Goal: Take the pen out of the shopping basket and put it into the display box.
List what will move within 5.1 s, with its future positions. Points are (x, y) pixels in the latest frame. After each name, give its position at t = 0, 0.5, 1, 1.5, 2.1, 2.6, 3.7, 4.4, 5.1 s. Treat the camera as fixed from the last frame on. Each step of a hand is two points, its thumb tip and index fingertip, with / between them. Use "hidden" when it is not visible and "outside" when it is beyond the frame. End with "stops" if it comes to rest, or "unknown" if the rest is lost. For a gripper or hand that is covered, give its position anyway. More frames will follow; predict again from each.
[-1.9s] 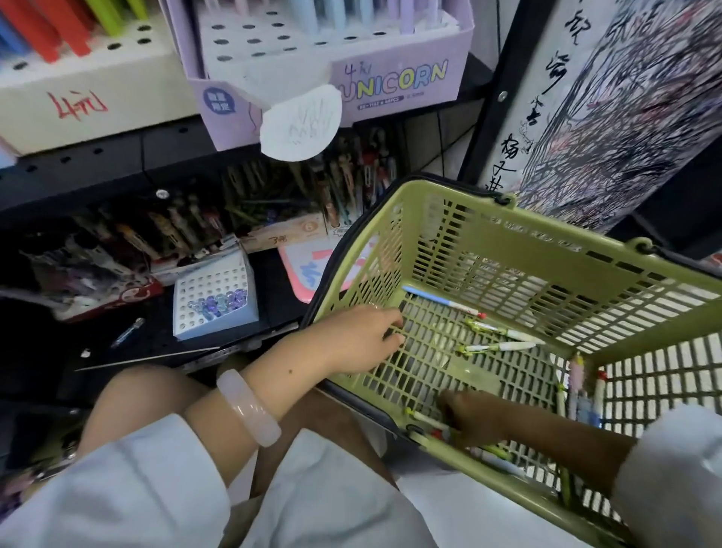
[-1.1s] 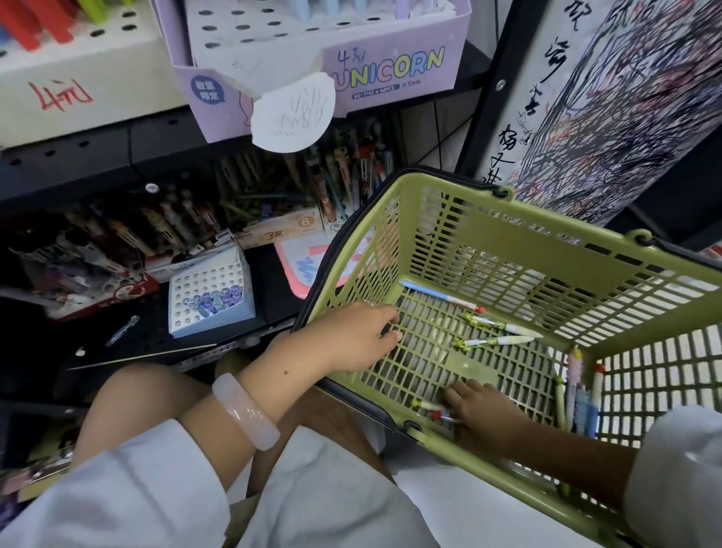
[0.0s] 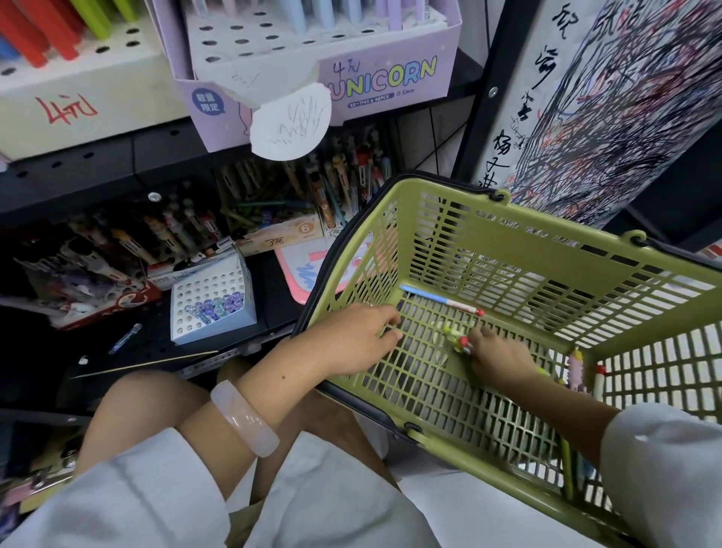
red and white retractable pen: (466, 345) (415, 266) (173, 249) outside outside outside outside stops
green and white retractable pen: hidden (402, 244) (58, 180) outside outside outside hidden hidden hidden
green and white retractable pen: hidden (382, 258) (20, 224) outside outside outside outside outside outside
green ball-top pen: (455, 336) (402, 216) (144, 203) outside outside outside outside outside outside
left hand: (401, 327)/(400, 318) (400, 275)/(414, 286) (182, 236)/(202, 230) outside outside outside outside outside outside
right hand: (469, 351)/(469, 332) (380, 196)/(372, 237) (155, 145)/(143, 174) outside outside outside unknown

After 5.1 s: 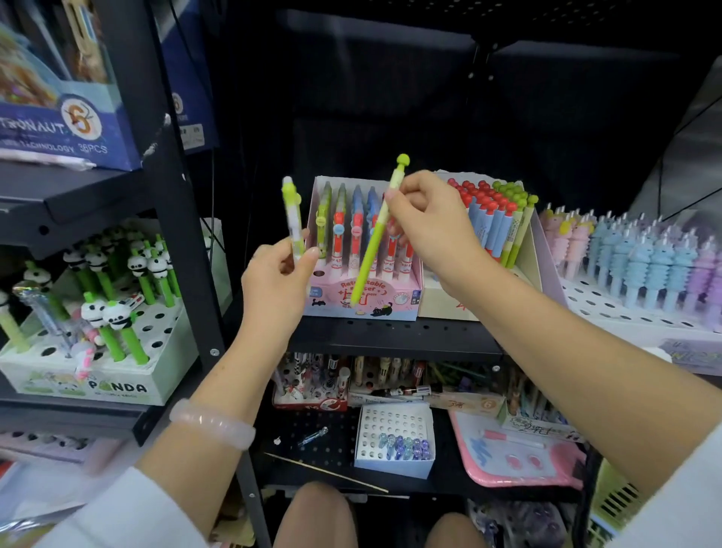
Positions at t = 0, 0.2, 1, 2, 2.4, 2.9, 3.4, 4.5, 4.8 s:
green and white retractable pen: (294, 226) (293, 222) (321, 229) (321, 239) stops
green ball-top pen: (378, 230) (400, 239) (427, 261) (574, 210) (524, 240) stops
left hand: (313, 242)/(318, 227) (311, 233)/(298, 225) (325, 246)/(313, 241) (480, 298)/(485, 275) (480, 315)/(485, 292) (630, 454)/(636, 434) outside/(690, 545) outside outside
right hand: (388, 187)/(389, 195) (409, 197)/(411, 207) (437, 220)/(441, 229) (599, 175)/(597, 179) (525, 230)/(531, 238) (641, 385)/(620, 371) outside outside outside

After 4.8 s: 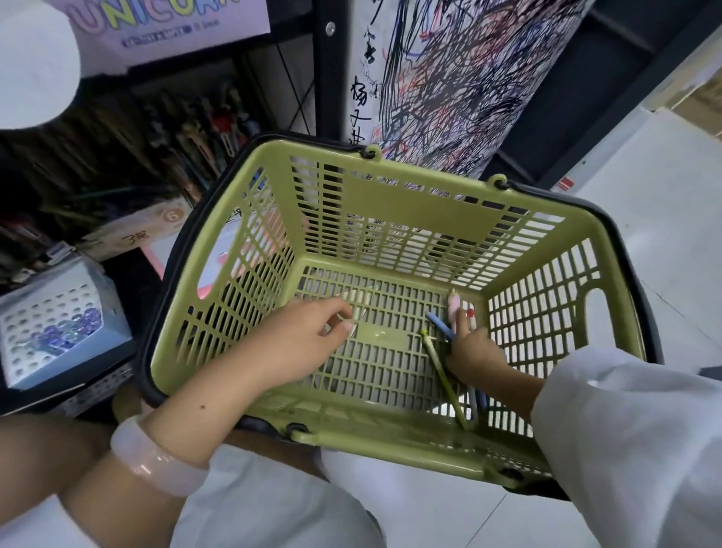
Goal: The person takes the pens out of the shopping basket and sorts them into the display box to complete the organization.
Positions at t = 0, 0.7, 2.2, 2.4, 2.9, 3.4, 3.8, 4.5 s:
blue and cream pen with red top: (448, 332) (410, 353) outside outside outside hidden hidden hidden
pink unicorn pen: (455, 311) (389, 342) hidden hidden hidden hidden hidden hidden
blue and cream pen with red top: (478, 373) (409, 370) hidden hidden hidden hidden hidden hidden
green ball-top pen: (443, 379) (423, 391) hidden hidden hidden hidden hidden hidden
right hand: (453, 348)/(459, 301) (411, 372)/(412, 356) unknown

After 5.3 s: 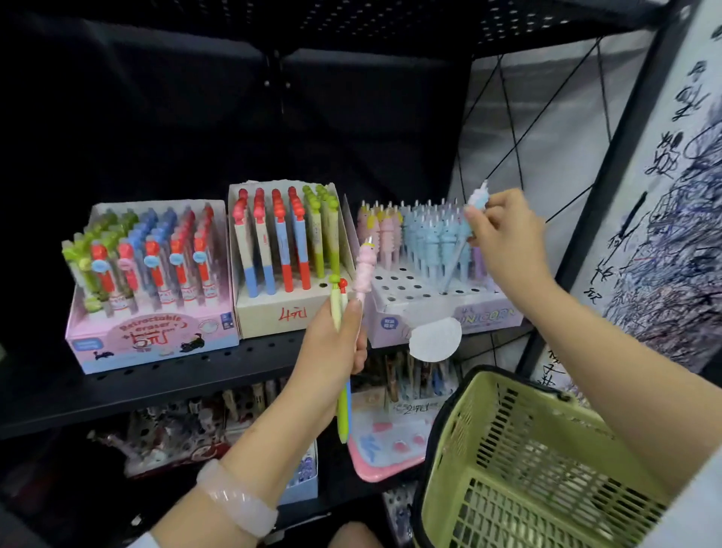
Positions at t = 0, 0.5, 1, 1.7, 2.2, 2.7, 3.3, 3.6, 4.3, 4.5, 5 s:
light blue unicorn pen: (466, 234) (444, 253) (425, 240) stops
pink unicorn pen: (361, 294) (356, 301) (358, 291) (413, 222) (411, 231) (406, 230) (403, 239) (387, 235) stops
blue and cream pen with red top: (346, 356) (344, 359) (339, 355) (317, 349) (326, 353) (328, 356) (318, 360) (321, 352) (335, 217) (331, 222) (315, 244)
green ball-top pen: (340, 359) (335, 361) (330, 356) (309, 353) (317, 356) (320, 360) (310, 365) (314, 359) (268, 367) (263, 362) (264, 353)
left hand: (353, 293)/(365, 310) (347, 302)/(363, 309) (346, 297)/(362, 312) (320, 295)/(338, 299) (330, 300)/(345, 305) (331, 303)/(346, 308) (320, 308)/(336, 311) (327, 303)/(346, 302) (273, 307)/(283, 328) (264, 321)/(271, 329) (273, 310)/(290, 311)
right hand: (469, 201)/(484, 207) (435, 246)/(453, 232) (359, 244)/(360, 240) (423, 186)/(430, 189) (415, 202)/(424, 198) (414, 199)/(421, 200) (405, 227)/(411, 219) (362, 224)/(356, 227) (340, 181)/(346, 192) (333, 181)/(340, 191) (295, 242)/(301, 249)

